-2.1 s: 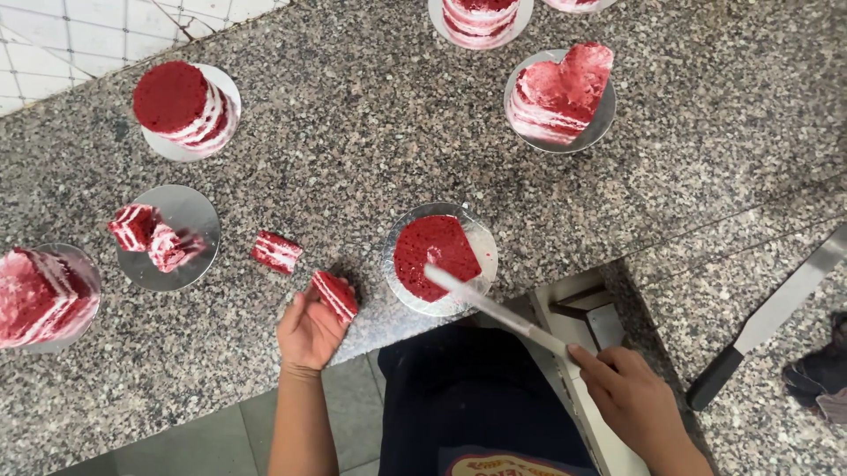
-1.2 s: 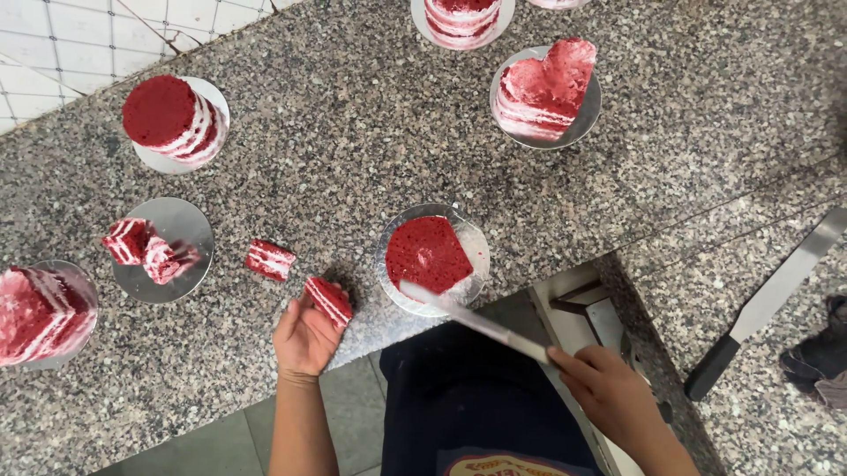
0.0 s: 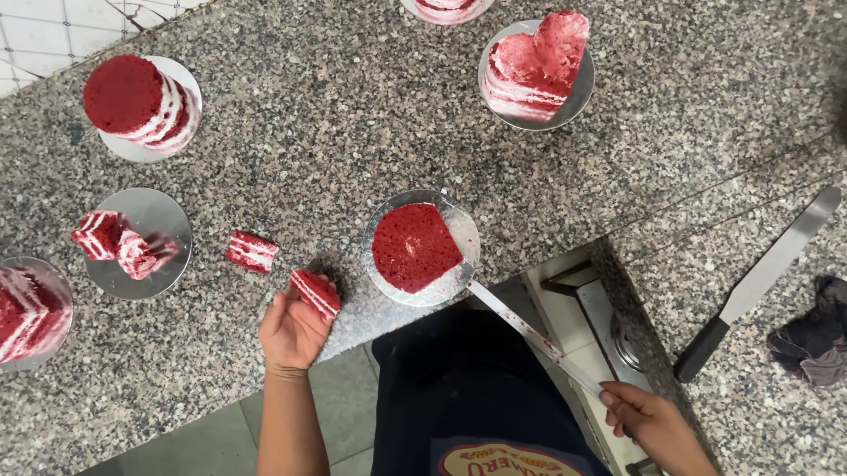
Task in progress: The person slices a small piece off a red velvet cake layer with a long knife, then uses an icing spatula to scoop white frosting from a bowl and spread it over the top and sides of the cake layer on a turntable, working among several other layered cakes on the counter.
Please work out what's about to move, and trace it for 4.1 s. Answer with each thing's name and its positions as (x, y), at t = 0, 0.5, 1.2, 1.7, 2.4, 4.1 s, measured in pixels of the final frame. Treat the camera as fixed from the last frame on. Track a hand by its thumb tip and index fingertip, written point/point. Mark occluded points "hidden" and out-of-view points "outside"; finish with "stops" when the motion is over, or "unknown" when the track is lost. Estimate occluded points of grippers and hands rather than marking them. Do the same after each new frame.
long serrated knife with black handle: (566, 366) (567, 357) (519, 325) (475, 284) (470, 251) (710, 174)
small red velvet cake slice: (315, 292) (316, 293) (318, 293) (321, 292) (321, 296) (307, 272)
right hand: (605, 396)/(598, 397) (616, 400)/(601, 390) (579, 370)/(560, 337) (512, 327)/(497, 312) (504, 310)/(493, 272) (713, 317)/(768, 307)

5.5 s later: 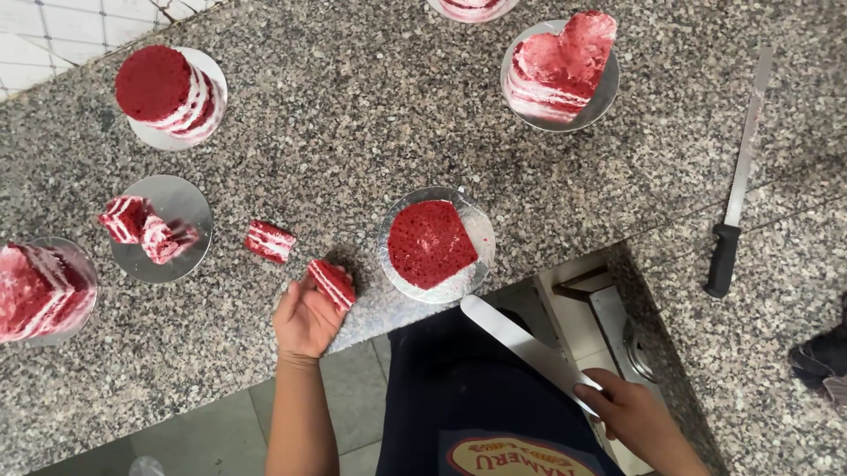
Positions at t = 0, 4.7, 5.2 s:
icing spatula with black handle: (562, 374) outside outside
right hand: (577, 384)/(584, 381) outside outside

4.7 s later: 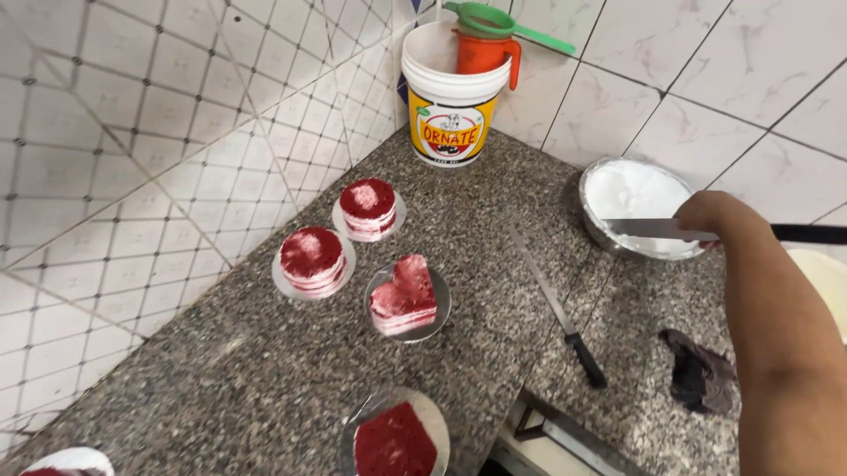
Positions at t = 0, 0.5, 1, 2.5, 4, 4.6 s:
icing spatula with black handle: (708, 230) (691, 224) (531, 315) (346, 449) (480, 417) (433, 412)
small red velvet cake slice: hidden hidden outside outside (314, 427) outside
trimmed red velvet cake on silver board: (394, 440) (394, 440) (394, 440) (394, 440) (403, 463) outside
right hand: (686, 225)/(682, 226) (704, 225)/(695, 222) (546, 317)/(542, 310) outside/(340, 465) (476, 440)/(465, 432) (422, 419)/(414, 416)

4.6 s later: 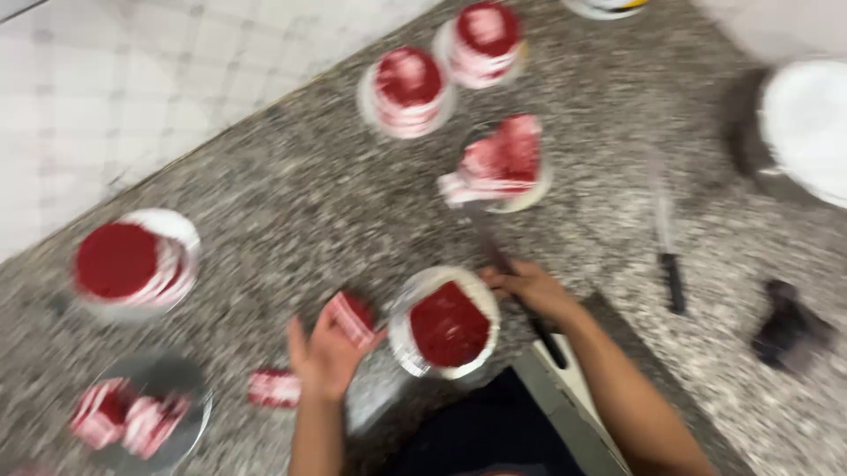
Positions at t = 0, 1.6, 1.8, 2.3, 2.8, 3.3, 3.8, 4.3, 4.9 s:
icing spatula with black handle: (507, 275) (816, 148) (678, 180) (455, 241) (438, 273) (430, 264) (427, 281) (425, 291) (436, 297)
small red velvet cake slice: (351, 317) (339, 348) (367, 337) (350, 330) (351, 323) (353, 321) (351, 322) (345, 321) (342, 324)
trimmed red velvet cake on silver board: (447, 324) (424, 306) stops
left hand: (288, 321)/(344, 296) (316, 347)/(349, 326) (306, 350)/(350, 315) (293, 347)/(322, 317) (300, 338)/(324, 311) (304, 335)/(326, 311) (300, 333)/(327, 310) (295, 334)/(322, 311) (292, 338)/(319, 316)
right hand: (495, 278)/(484, 273) (827, 146)/(818, 138) (690, 180)/(681, 169) (464, 274)/(427, 266) (440, 298)/(422, 279) (430, 288)/(411, 273) (428, 308)/(410, 293) (420, 324)/(405, 308) (430, 337)/(413, 318)

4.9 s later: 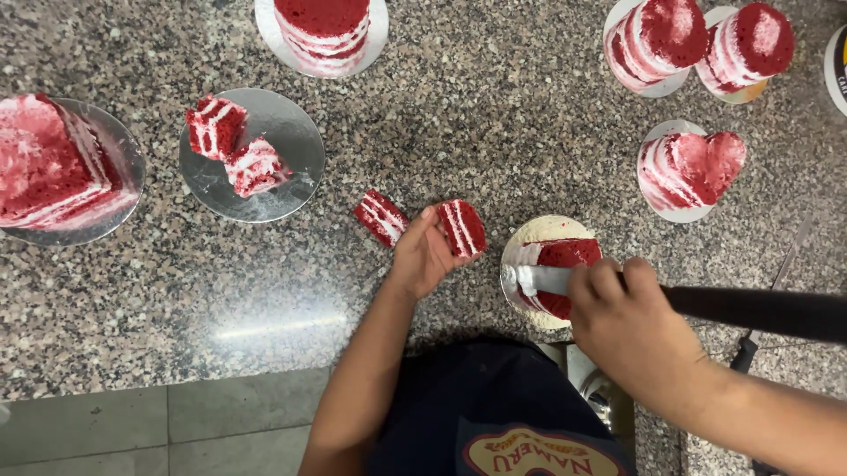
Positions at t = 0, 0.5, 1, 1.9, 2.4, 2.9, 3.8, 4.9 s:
icing spatula with black handle: (648, 295) (727, 297) (755, 322) (751, 291) (736, 295) (712, 269) (649, 235) (692, 203)
small red velvet cake slice: (461, 227) (462, 237) (479, 271) (484, 258) (491, 260) (491, 268) stops
left hand: (429, 205)/(458, 205) (441, 212)/(468, 217) (499, 247)/(486, 244) (533, 252)/(482, 238) (538, 266)/(488, 245) (447, 233)/(444, 226) (454, 250)/(445, 236) (455, 244)/(447, 230)
right hand: (605, 321)/(595, 290) (752, 326)/(724, 295) (770, 348)/(761, 320) (758, 315)/(750, 287) (731, 315)/(725, 290) (701, 288)/(681, 256) (619, 257)/(595, 233) (660, 233)/(651, 213)

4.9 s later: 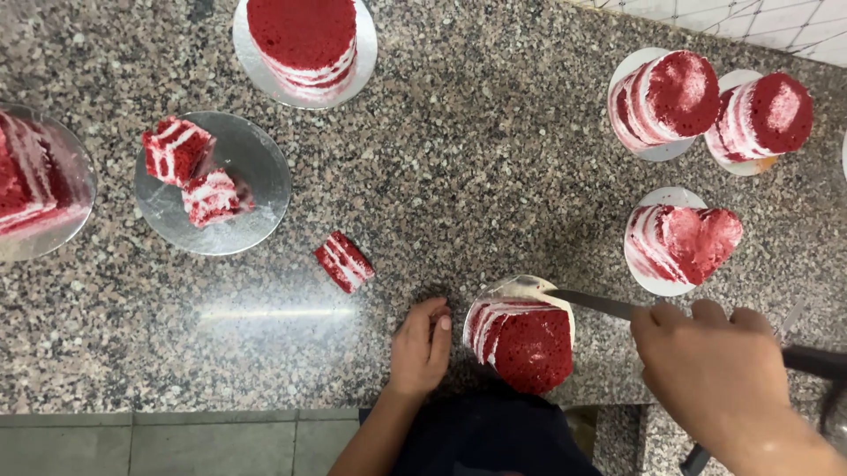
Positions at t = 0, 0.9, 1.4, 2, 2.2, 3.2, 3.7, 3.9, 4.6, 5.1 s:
icing spatula with black handle: (701, 332) (669, 335) (619, 339) (581, 380) (577, 402) (626, 459) (569, 444) (590, 465) outside outside
left hand: (444, 318)/(438, 299) (449, 316)/(439, 300) (457, 324)/(442, 295) (461, 325)/(441, 293) (462, 327)/(440, 294) (461, 326)/(442, 293) (461, 329)/(447, 293) (462, 329)/(449, 295) (465, 329)/(452, 295) (464, 322)/(456, 297)
right hand: (663, 357)/(656, 332) (642, 358)/(625, 332) (571, 365)/(563, 346) (533, 411)/(530, 384) (531, 424)/(528, 391) outside/(577, 433) (554, 459)/(553, 427) (573, 475)/(574, 439) outside/(570, 458) outside

